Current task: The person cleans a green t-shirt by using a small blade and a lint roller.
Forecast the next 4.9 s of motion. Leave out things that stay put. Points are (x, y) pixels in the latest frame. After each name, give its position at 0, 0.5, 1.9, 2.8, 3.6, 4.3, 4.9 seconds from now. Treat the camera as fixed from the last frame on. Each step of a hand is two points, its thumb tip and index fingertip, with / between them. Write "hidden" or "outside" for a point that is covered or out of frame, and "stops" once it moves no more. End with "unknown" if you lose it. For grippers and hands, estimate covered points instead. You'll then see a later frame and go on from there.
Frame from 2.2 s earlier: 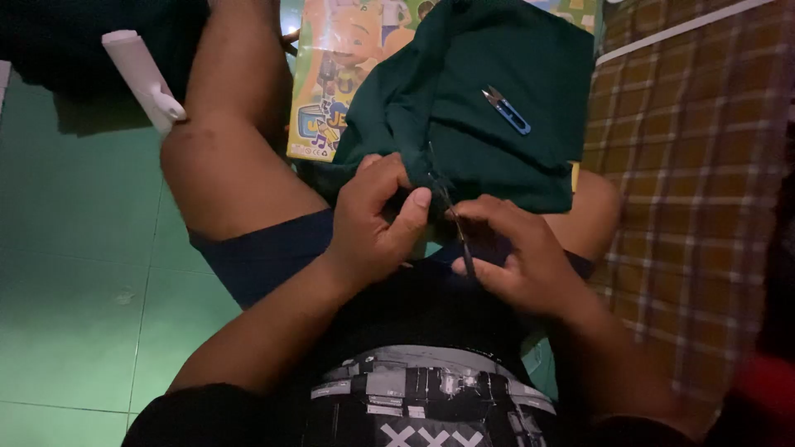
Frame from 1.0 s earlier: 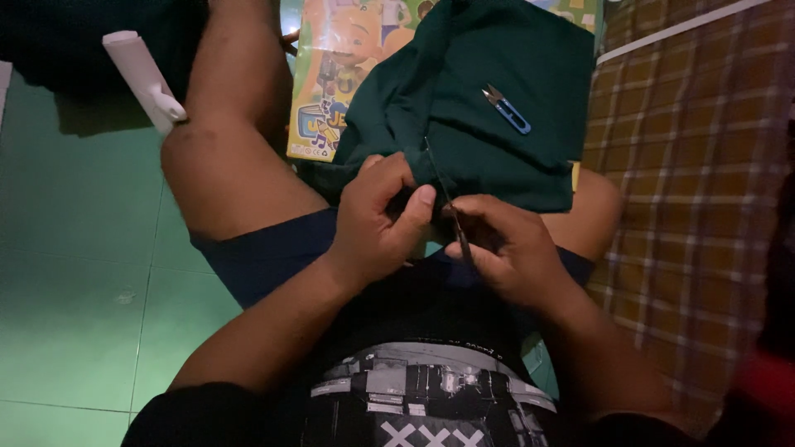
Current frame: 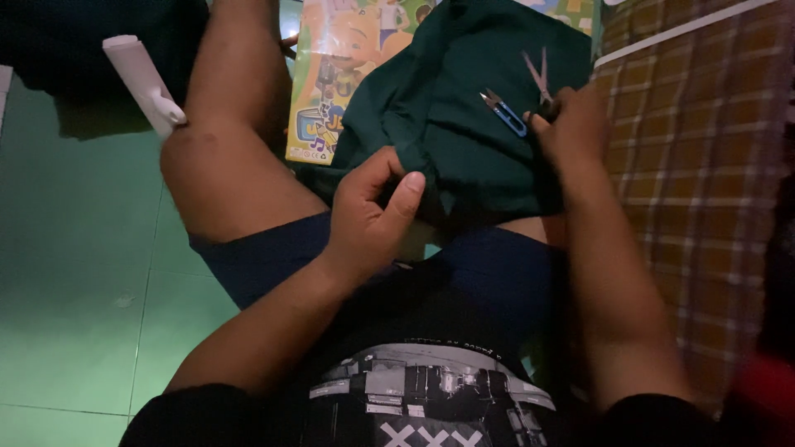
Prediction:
blue thread snips: (504, 113) (504, 113) (504, 113) (499, 112) (496, 121) (460, 189) (482, 187)
left hand: (413, 173)/(415, 195) (421, 179)/(406, 198) (418, 184)/(409, 206) (398, 172)/(402, 199) (400, 176)/(404, 196) (412, 178)/(415, 191) (423, 195)/(418, 197)
right hand: (531, 117)/(556, 105) (472, 126)/(462, 118) (446, 168)/(450, 181) (496, 133)/(509, 116) (491, 132)/(504, 117) (468, 194)/(448, 175) (433, 196)/(437, 183)

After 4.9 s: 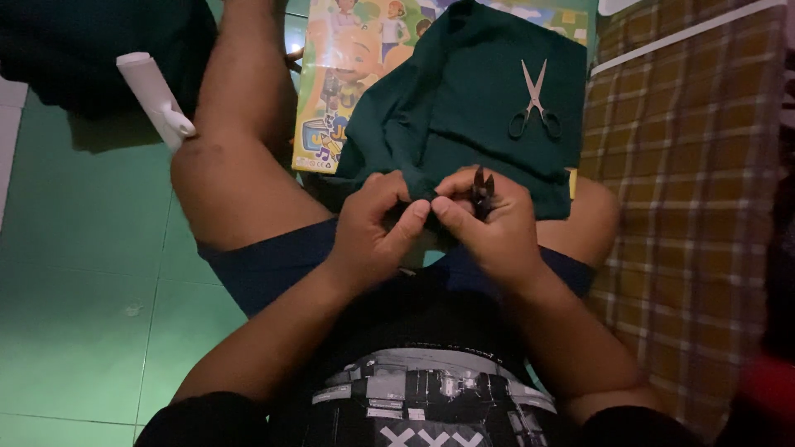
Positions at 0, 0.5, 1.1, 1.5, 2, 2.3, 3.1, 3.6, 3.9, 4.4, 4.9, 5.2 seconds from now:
blue thread snips: (482, 195) (479, 198) (500, 187) (480, 208) (489, 203) (489, 202) (478, 229) (478, 199) (476, 212) (486, 203) (472, 208) (453, 219)
left hand: (424, 204)/(420, 205) (415, 193)/(403, 185) (428, 212)/(440, 204) (432, 210)/(436, 192) (426, 200)/(424, 178) (439, 216)/(433, 206) (426, 189)/(426, 200) (422, 191)/(424, 196) (431, 192)/(430, 218) (432, 194)/(429, 193) (425, 187)/(420, 172) (423, 187)/(420, 169)
right hand: (435, 205)/(438, 193) (440, 207)/(443, 208) (464, 185)/(461, 190) (439, 210)/(439, 203) (454, 209)/(454, 209) (460, 199)/(460, 196) (444, 212)/(451, 198) (441, 205)/(442, 201) (438, 205)/(438, 202) (453, 196)/(450, 201) (481, 202)/(448, 198) (458, 223)/(437, 224)

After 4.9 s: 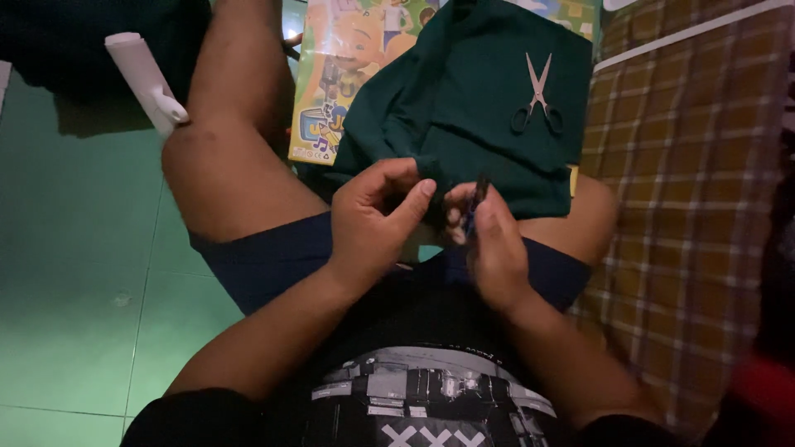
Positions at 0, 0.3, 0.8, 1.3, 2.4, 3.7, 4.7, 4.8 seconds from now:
blue thread snips: (476, 206) (456, 216) (455, 212) (456, 206) (452, 203) (453, 200) (510, 196) (502, 192)
left hand: (428, 183)/(423, 167) (426, 183)/(423, 165) (438, 191)/(431, 171) (439, 193)/(433, 177) (440, 195)/(433, 179) (440, 200)/(436, 188) (437, 193)/(431, 176) (441, 196)/(434, 176)
right hand: (485, 200)/(450, 195) (461, 220)/(438, 220) (460, 216)/(442, 222) (463, 214)/(437, 217) (453, 211)/(437, 213) (458, 212)/(442, 213) (461, 192)/(472, 172) (453, 188)/(462, 173)

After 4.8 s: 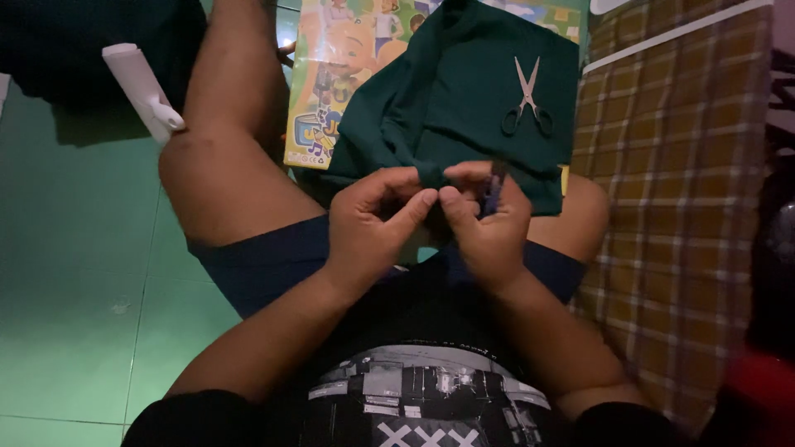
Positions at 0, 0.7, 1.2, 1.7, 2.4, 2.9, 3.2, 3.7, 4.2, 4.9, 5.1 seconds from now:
blue thread snips: (493, 189) (459, 172) (477, 171) (473, 230) (507, 207) (496, 197) (491, 192) (477, 166) (477, 164) (464, 112) (459, 127)
left hand: (433, 194)/(426, 175) (430, 200)/(433, 179) (432, 189)/(433, 210) (415, 190)/(419, 205) (425, 215)/(420, 225) (428, 217)/(423, 231) (428, 217)/(422, 231) (431, 218)/(420, 232) (433, 216)/(418, 234) (410, 196)/(401, 205) (408, 195)/(399, 199)
right hand: (445, 186)/(454, 172) (447, 199)/(446, 205) (448, 191)/(441, 197) (476, 232)/(445, 235) (485, 218)/(473, 206) (468, 202)/(458, 185) (449, 205)/(445, 193) (456, 198)/(449, 206) (463, 187)/(454, 205) (473, 118)/(476, 113) (518, 117)/(526, 106)

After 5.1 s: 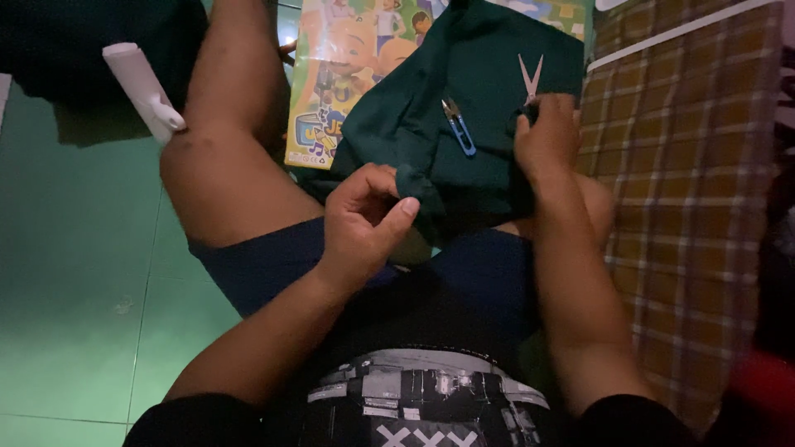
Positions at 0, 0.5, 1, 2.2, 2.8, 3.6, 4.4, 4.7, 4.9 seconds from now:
black-handled scissors: (530, 96) (545, 114) (545, 129) (455, 236) (452, 217) (461, 193) (550, 103) (555, 84) (521, 89)
left hand: (413, 198)/(404, 202) (401, 184)/(414, 155) (397, 182)/(395, 176) (398, 165)/(400, 171) (425, 195)/(425, 200) (384, 172)/(388, 182) (353, 127)/(371, 151) (364, 119)/(344, 68) (397, 137)/(394, 111)
right hand: (524, 117)/(532, 106) (542, 140)/(553, 121) (533, 152)/(556, 127) (481, 284)/(453, 253) (471, 253)/(437, 225) (480, 255)/(453, 221) (537, 122)/(558, 104) (538, 109)/(553, 91) (507, 111)/(523, 97)

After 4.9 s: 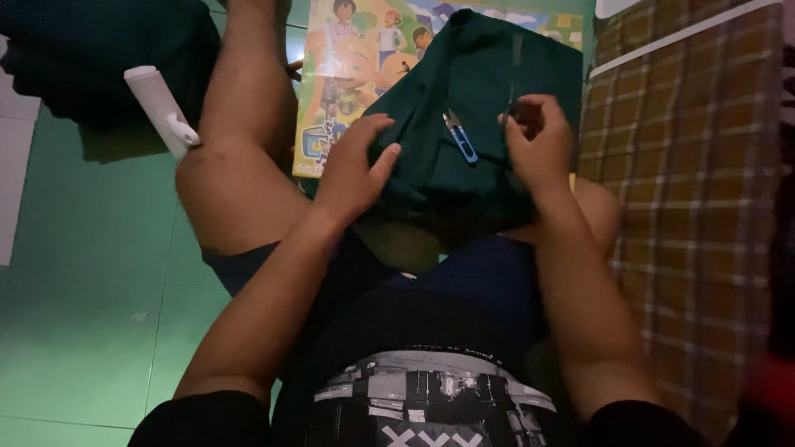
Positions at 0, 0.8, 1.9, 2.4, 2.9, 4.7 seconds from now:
dark green t-shirt: (470, 127) (467, 130) (467, 130) (467, 130) (468, 133) (438, 142)
black-handled scissors: (513, 97) (487, 99) (96, 113) (170, 180) stops
blue thread snips: (461, 138) (461, 138) (462, 140) (512, 110) (560, 35) (569, 34)
left hand: (395, 146)/(393, 121) (375, 58)/(355, 28) (110, 114)/(98, 133) (319, 106)/(304, 103) (408, 152)/(414, 135) (407, 122)/(394, 86)
right hand: (504, 118)/(519, 104) (484, 121)/(497, 103) (459, 154)/(472, 138) (513, 112)/(515, 106) (571, 30)/(567, 25) outside

